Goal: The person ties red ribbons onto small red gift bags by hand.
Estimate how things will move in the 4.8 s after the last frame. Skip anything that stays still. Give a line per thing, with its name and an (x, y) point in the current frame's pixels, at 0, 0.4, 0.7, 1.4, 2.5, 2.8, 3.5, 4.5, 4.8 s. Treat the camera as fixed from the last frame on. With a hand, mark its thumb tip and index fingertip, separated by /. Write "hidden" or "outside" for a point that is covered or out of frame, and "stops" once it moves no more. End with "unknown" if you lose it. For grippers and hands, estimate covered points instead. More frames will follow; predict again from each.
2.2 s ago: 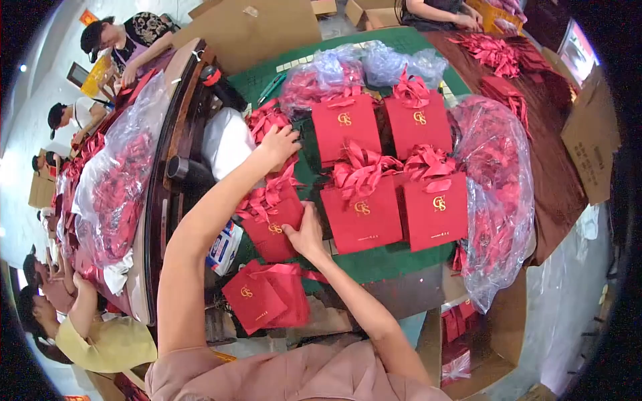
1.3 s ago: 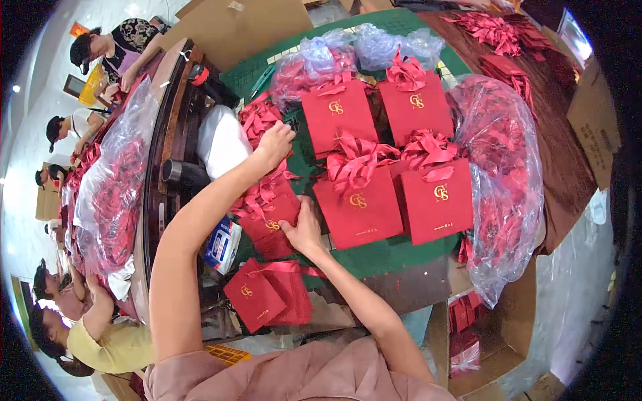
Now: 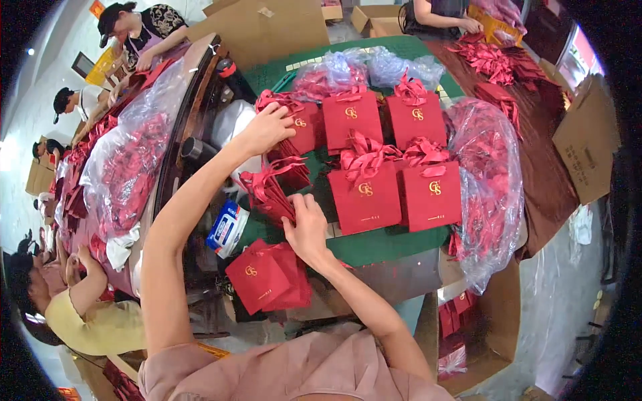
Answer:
bundle of red gift bags with ribbons: (273, 198) (267, 207) (265, 226) (286, 224) (289, 208) (283, 205) (278, 205) (310, 199) (314, 198)
small bunch of red gift bags: (286, 152) (275, 146) (279, 143) (313, 198) hidden hidden hidden hidden hidden
flat pile of red gift bags: (267, 277) (267, 277) (267, 277) (267, 277) (267, 277) (267, 277) (267, 277) (267, 277) (282, 275)
left hand: (280, 138)/(286, 136) (260, 144)/(269, 132) (257, 155)/(259, 138) (291, 208)/(297, 185) (282, 217)/(291, 191) (278, 214)/(282, 179) (275, 193)/(259, 165) (304, 259)/(274, 250) (308, 255)/(292, 241)
right hand: (286, 217)/(291, 202) (287, 225)/(282, 214) (276, 242)/(269, 231) (298, 232)/(296, 217) (299, 218)/(305, 185) (294, 215)/(302, 191) (292, 209)/(298, 190) (328, 224)/(351, 198) (336, 225)/(364, 199)

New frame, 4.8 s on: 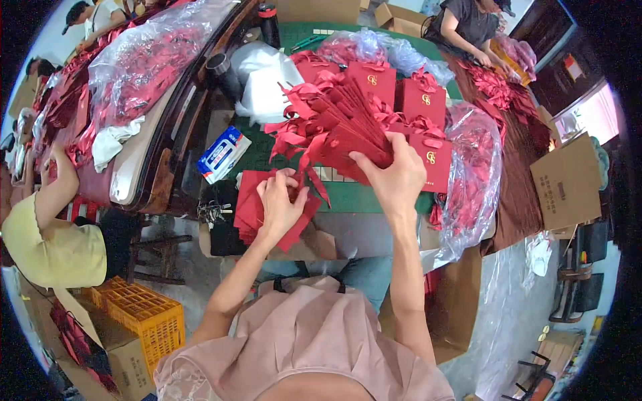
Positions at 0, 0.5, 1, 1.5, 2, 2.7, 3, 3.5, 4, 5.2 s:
bundle of red gift bags with ribbons: (343, 125) (376, 189) (353, 213) (353, 218) (351, 219) (350, 223) (349, 224) (350, 221) (352, 217) (364, 215)
left hand: (306, 191)/(294, 173) (299, 191)/(294, 176) (349, 245)/(332, 173) (341, 233)/(333, 189) (323, 219)/(321, 210) (322, 222)/(319, 216) (323, 225)/(320, 215) (315, 221)/(315, 196) (342, 201)/(337, 186) (348, 199)/(347, 190)
right hand: (356, 154)/(386, 137) (389, 217)/(416, 200) (365, 241)/(383, 219) (363, 248)/(386, 214) (362, 250)/(385, 217) (362, 257)/(383, 221) (362, 257)/(383, 221) (363, 254)/(382, 222) (362, 247)/(381, 220) (361, 239)/(414, 222)

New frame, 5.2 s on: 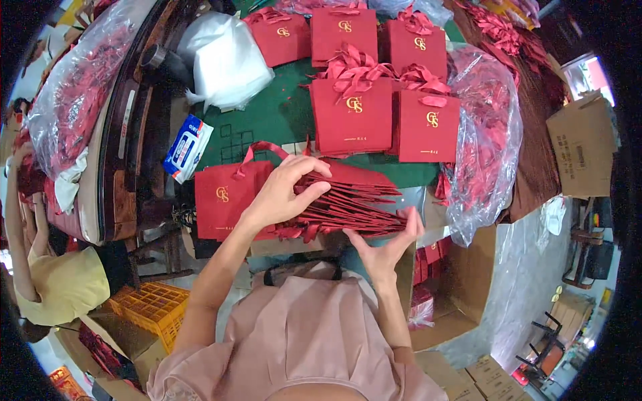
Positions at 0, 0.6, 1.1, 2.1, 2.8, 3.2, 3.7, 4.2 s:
left hand: (325, 187)/(324, 174) (332, 173)/(331, 161) (329, 191)/(330, 177) (330, 183)/(331, 169) (329, 181)/(331, 168) (325, 189)/(331, 170) stops
right hand: (350, 228)/(413, 206) (338, 239)/(372, 228) (337, 223)/(381, 204) (338, 228)/(358, 218) (348, 233)/(377, 221) (354, 220)/(384, 208) (352, 219)/(375, 205) (345, 229)/(368, 223)

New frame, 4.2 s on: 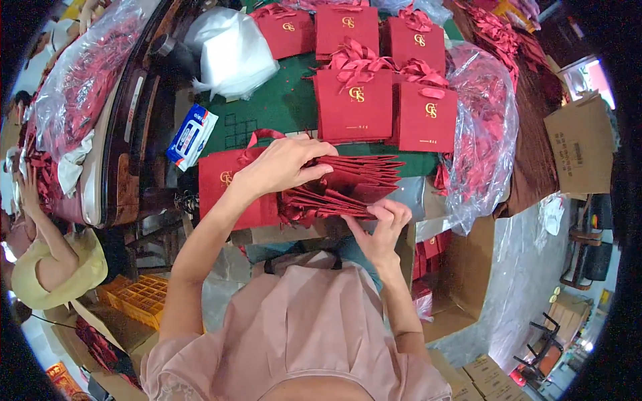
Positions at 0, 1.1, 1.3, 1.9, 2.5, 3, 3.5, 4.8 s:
left hand: (326, 170)/(330, 154) (331, 179)/(331, 155) (332, 178)/(332, 155) (331, 175)/(332, 155) (330, 176)/(333, 155) (320, 205)/(334, 156) (325, 189)/(331, 157) (322, 206)/(331, 168)
right hand: (347, 215)/(369, 208) (336, 207)/(351, 194) (335, 210)/(349, 199) (334, 221)/(347, 217) (362, 221)/(379, 210) (366, 212)/(385, 200) (353, 240)/(356, 231) (346, 222)/(406, 168)

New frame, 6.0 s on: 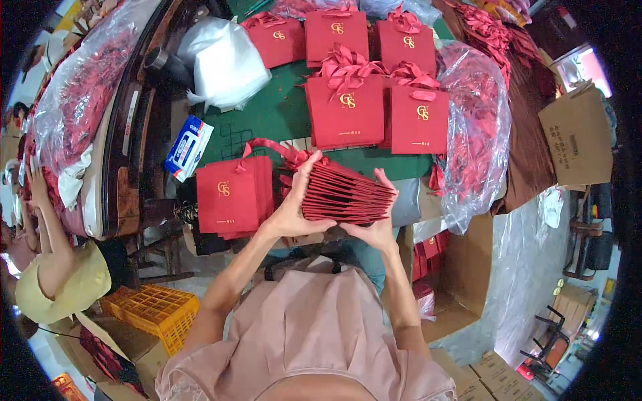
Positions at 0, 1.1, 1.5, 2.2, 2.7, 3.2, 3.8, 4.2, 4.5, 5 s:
bundle of red gift bags with ribbons: (346, 194) (344, 194) (344, 194) (345, 194) (349, 194) (343, 194) (337, 191) (339, 189) (335, 191) (338, 208)
red gift bag with gold logo: (278, 42) (278, 42) (278, 42) (278, 42) (278, 42) (278, 42) (278, 42) (280, 36) (260, 23) (282, 49)
left hand: (334, 223)/(316, 152) (329, 218)/(317, 164) (329, 219)/(317, 165) (329, 218)/(317, 165) (333, 218)/(322, 166) (324, 224)/(314, 159) (288, 66)/(288, 71) (272, 49)/(277, 53) (254, 40)/(256, 40) (307, 92)/(313, 85)
right hand: (340, 223)/(380, 173) (368, 225)/(385, 214) (368, 224)/(388, 210) (367, 224)/(396, 198) (356, 230)/(393, 169) (350, 220)/(374, 186) (352, 221)/(376, 189) (351, 221)/(376, 187) (350, 221)/(374, 186) (351, 234)/(371, 203)

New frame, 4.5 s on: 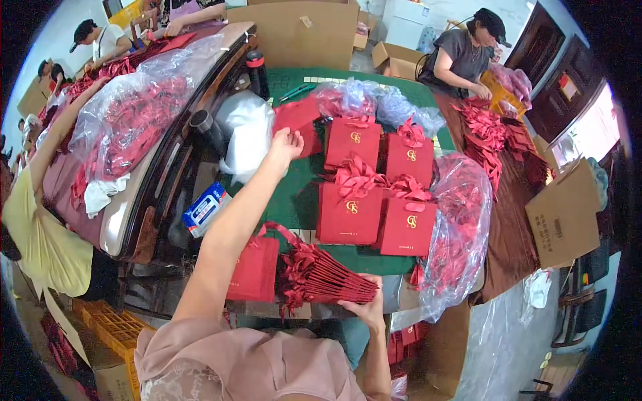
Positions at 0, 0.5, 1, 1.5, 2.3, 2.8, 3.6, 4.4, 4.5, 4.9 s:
bundle of red gift bags with ribbons: (329, 278) (329, 292) (349, 300) (346, 301) (344, 289) (334, 296) (350, 289) stops
red gift bag with gold logo: (296, 118) (315, 165) (359, 262) (354, 270) (363, 268) (355, 277) hidden hidden hidden hidden
left hand: (286, 128)/(287, 128) (322, 193)/(328, 188) (343, 278)/(357, 262) (317, 275)/(326, 272) (339, 246)/(348, 241) (334, 262)/(341, 259) (326, 305)/(335, 251) (328, 311)/(329, 245) (328, 311)/(325, 245) (323, 316)/(321, 252)
right hand: (337, 304)/(363, 278) (336, 315)/(358, 292) (349, 319)/(382, 284) (348, 316)/(366, 289) (349, 305)/(382, 274) (340, 314)/(359, 293) (345, 305)/(384, 278) (340, 310)/(384, 270) (340, 309)/(379, 270) (338, 319)/(380, 273)

